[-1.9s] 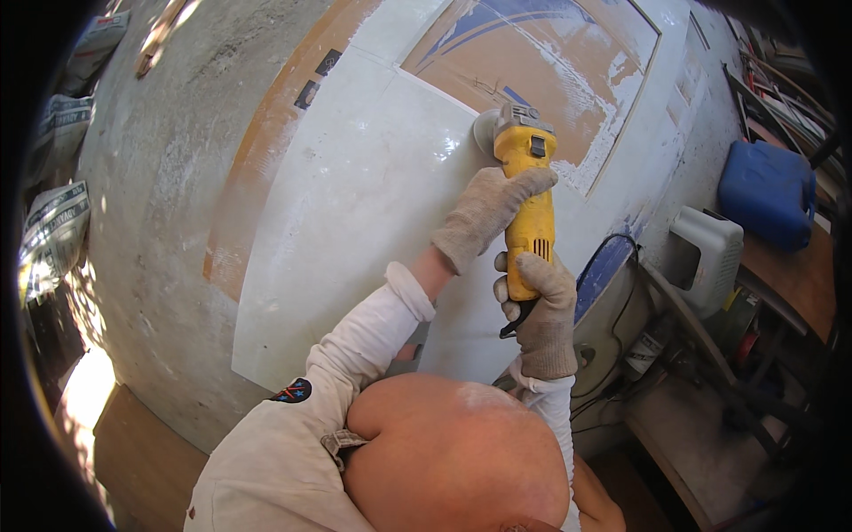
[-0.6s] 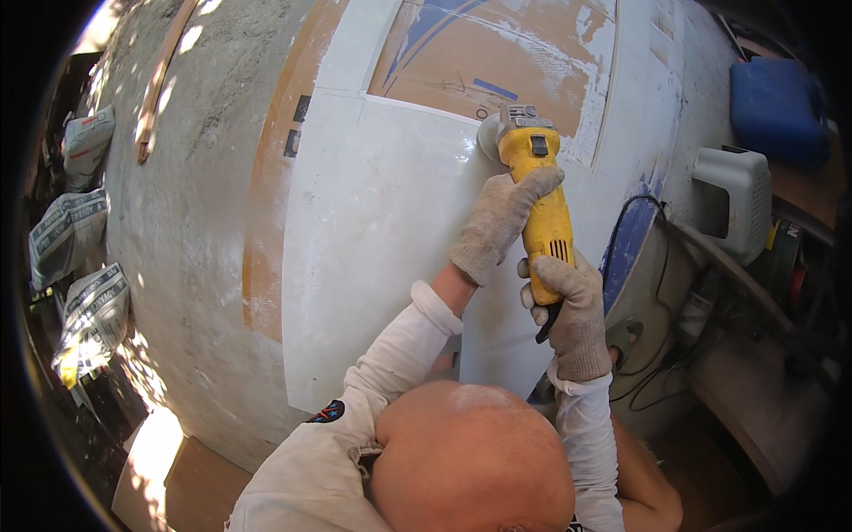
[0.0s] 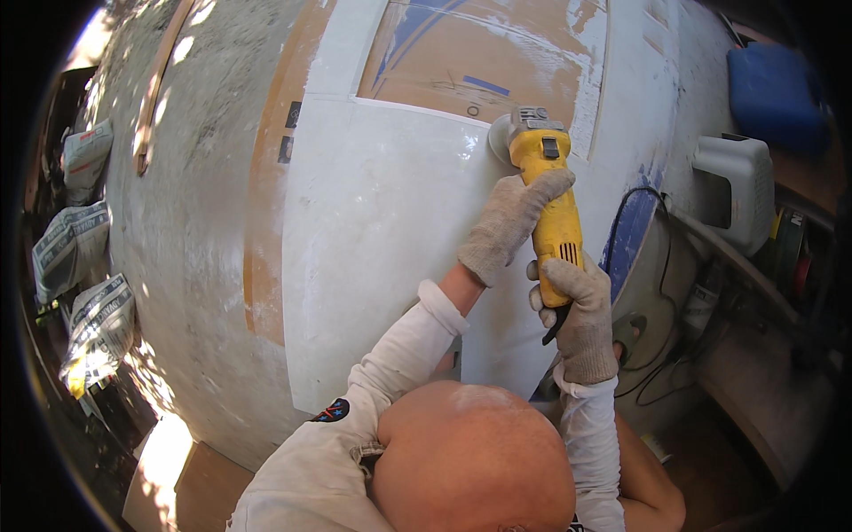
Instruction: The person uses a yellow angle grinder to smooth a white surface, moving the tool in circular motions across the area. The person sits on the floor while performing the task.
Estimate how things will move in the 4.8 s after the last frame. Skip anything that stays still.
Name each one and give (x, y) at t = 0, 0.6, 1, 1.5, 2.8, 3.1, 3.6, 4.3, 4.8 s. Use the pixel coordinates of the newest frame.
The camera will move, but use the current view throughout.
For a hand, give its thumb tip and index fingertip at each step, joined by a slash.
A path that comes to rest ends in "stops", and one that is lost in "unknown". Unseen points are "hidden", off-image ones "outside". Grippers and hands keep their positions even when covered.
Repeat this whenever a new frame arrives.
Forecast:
yellow angle grinder: (551, 201) (531, 187) (504, 174) (517, 181) (572, 212) (535, 192) (502, 178) (525, 189) (573, 208)
left hand: (566, 177)/(562, 187) (546, 161)/(542, 169) (515, 145)/(513, 154) (528, 155)/(526, 163) (594, 193)/(583, 206) (551, 165)/(545, 175) (513, 150)/(512, 158) (536, 163)/(535, 172) (590, 186)/(583, 202)
right hand: (550, 259)/(542, 252) (532, 251)/(522, 240) (505, 233)/(499, 228) (517, 239)/(510, 239) (564, 274)/(556, 266) (531, 255)/(524, 246) (499, 236)/(494, 231) (522, 248)/(515, 242) (568, 262)/(559, 262)

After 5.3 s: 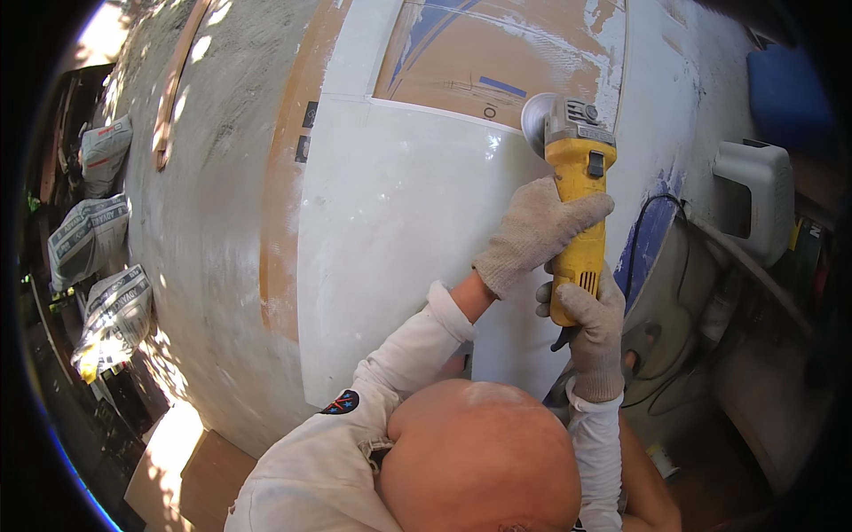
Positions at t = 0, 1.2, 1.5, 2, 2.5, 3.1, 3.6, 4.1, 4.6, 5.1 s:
yellow angle grinder: (579, 209) (515, 179) (531, 186) (564, 202) (600, 217) (535, 189) (546, 198) (565, 206) (595, 221) (582, 212)
left hand: (605, 203)/(586, 205) (524, 149)/(525, 160) (541, 158)/(540, 169) (576, 177)/(571, 188) (622, 205)/(609, 213) (547, 166)/(545, 174) (557, 175)/(555, 184) (580, 181)/(576, 200) (615, 202)/(605, 218) (604, 200)/(591, 205)
right hand: (561, 280)/(564, 243) (504, 237)/(537, 185) (520, 247)/(549, 197) (553, 261)/(578, 212) (581, 273)/(612, 232) (521, 252)/(559, 200) (529, 259)/(566, 208) (550, 266)/(585, 217) (580, 274)/(610, 233) (562, 272)/(597, 227)

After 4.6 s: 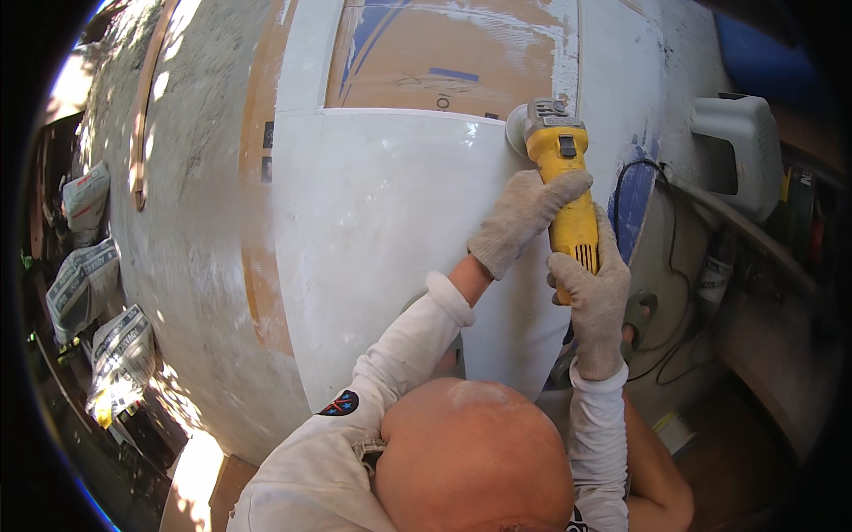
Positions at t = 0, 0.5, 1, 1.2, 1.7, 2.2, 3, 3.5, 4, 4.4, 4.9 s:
yellow angle grinder: (567, 198) (551, 191) (486, 171) (484, 170) (517, 177) (573, 183) (706, 122) (635, 162) (624, 148) (592, 122) (614, 116)
left hand: (584, 176)/(579, 193) (571, 175)/(561, 182) (495, 144)/(497, 153) (490, 142)/(495, 153) (526, 151)/(529, 160) (596, 163)/(589, 167) (771, 80)/(713, 63) (669, 169)/(641, 156) (655, 145)/(615, 143) (622, 115)/(591, 121) (636, 153)/(597, 124)
right hand: (556, 256)/(586, 208) (537, 256)/(571, 204) (482, 238)/(514, 183) (479, 234)/(515, 178) (509, 239)/(542, 186) (553, 249)/(591, 193) (685, 341)/(641, 267) (694, 342)/(689, 307) (651, 233)/(626, 178) (621, 192)/(593, 133) (623, 183)/(604, 133)

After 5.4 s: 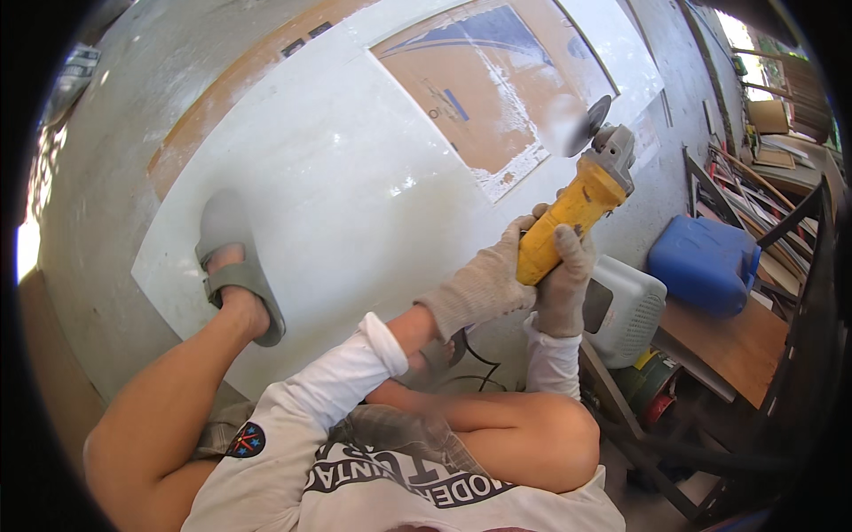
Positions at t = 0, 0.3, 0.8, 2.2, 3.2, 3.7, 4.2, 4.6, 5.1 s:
yellow angle grinder: (582, 198) (557, 193) (540, 185) (498, 167) (519, 196) (509, 181) (496, 170) (506, 182) (522, 206)
left hand: (534, 298)/(521, 218) (540, 300)/(512, 224) (538, 287)/(512, 231) (346, 186)/(324, 158) stops
right hand: (559, 228)/(558, 200) (551, 212)/(540, 197) (523, 186)/(520, 176) (476, 167)/(484, 164) (498, 197)/(506, 193) (490, 181)/(498, 178) (476, 169)/(482, 164) (485, 183)/(493, 178) (503, 206)/(509, 202)

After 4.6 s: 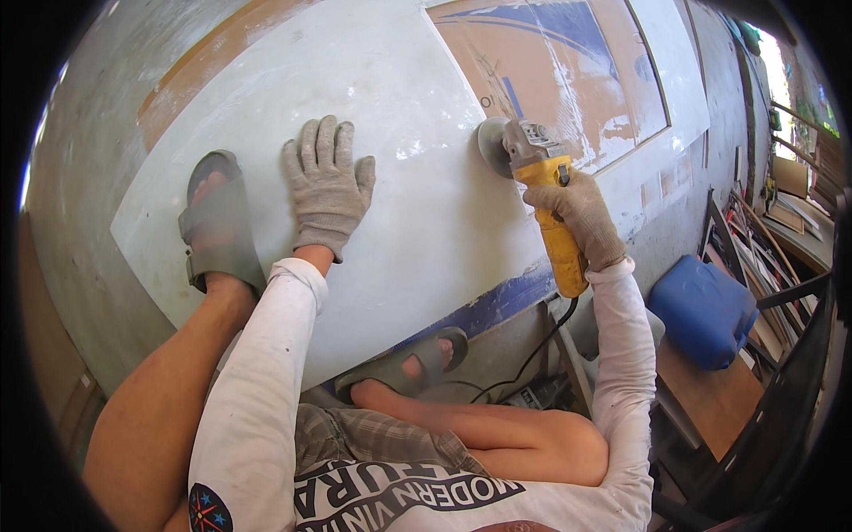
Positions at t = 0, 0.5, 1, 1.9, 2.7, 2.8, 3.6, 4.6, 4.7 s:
yellow angle grinder: (549, 198) (558, 227) (555, 200) (548, 193) (549, 190) (548, 189) (549, 198) (561, 226) (556, 208)
right hand: (527, 195)/(534, 189) (540, 224)/(545, 218) (536, 196)/(539, 194) (526, 188)/(531, 184) (526, 186)/(532, 185) (525, 182)/(531, 182) (525, 192)/(531, 192) (542, 221)/(549, 216) (536, 204)/(542, 200)

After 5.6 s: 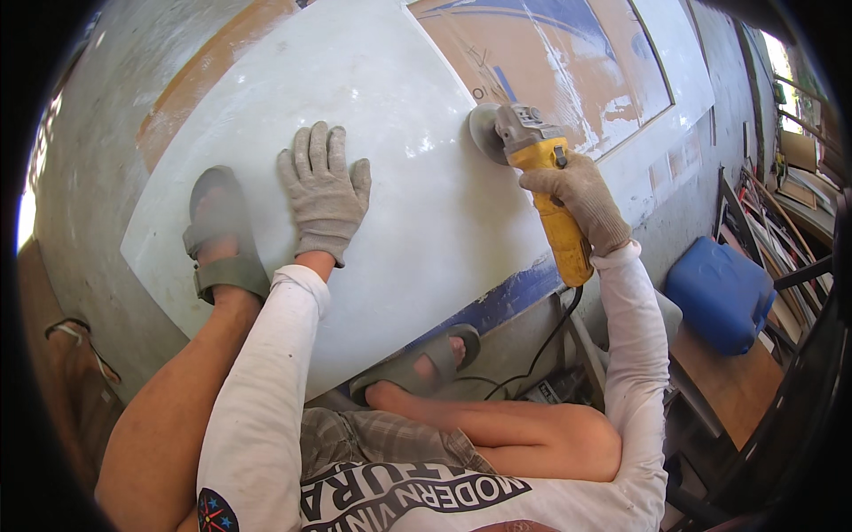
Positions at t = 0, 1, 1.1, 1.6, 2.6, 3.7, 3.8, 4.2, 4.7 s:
yellow angle grinder: (549, 182) (601, 299) (607, 322) (560, 310) (515, 266) (502, 252) (493, 232) (456, 135) (450, 139)
left hand: (361, 163)/(337, 129) outside outside (255, 8)/outside (254, 10)/outside (257, 8)/outside stops
right hand: (524, 181)/(532, 178) (592, 294)/(590, 278) (601, 318)/(599, 300) (553, 293)/(558, 288) (508, 242)/(516, 247) (489, 220)/(505, 231) (479, 203)/(499, 214) (432, 109)/(463, 130) (431, 114)/(465, 142)

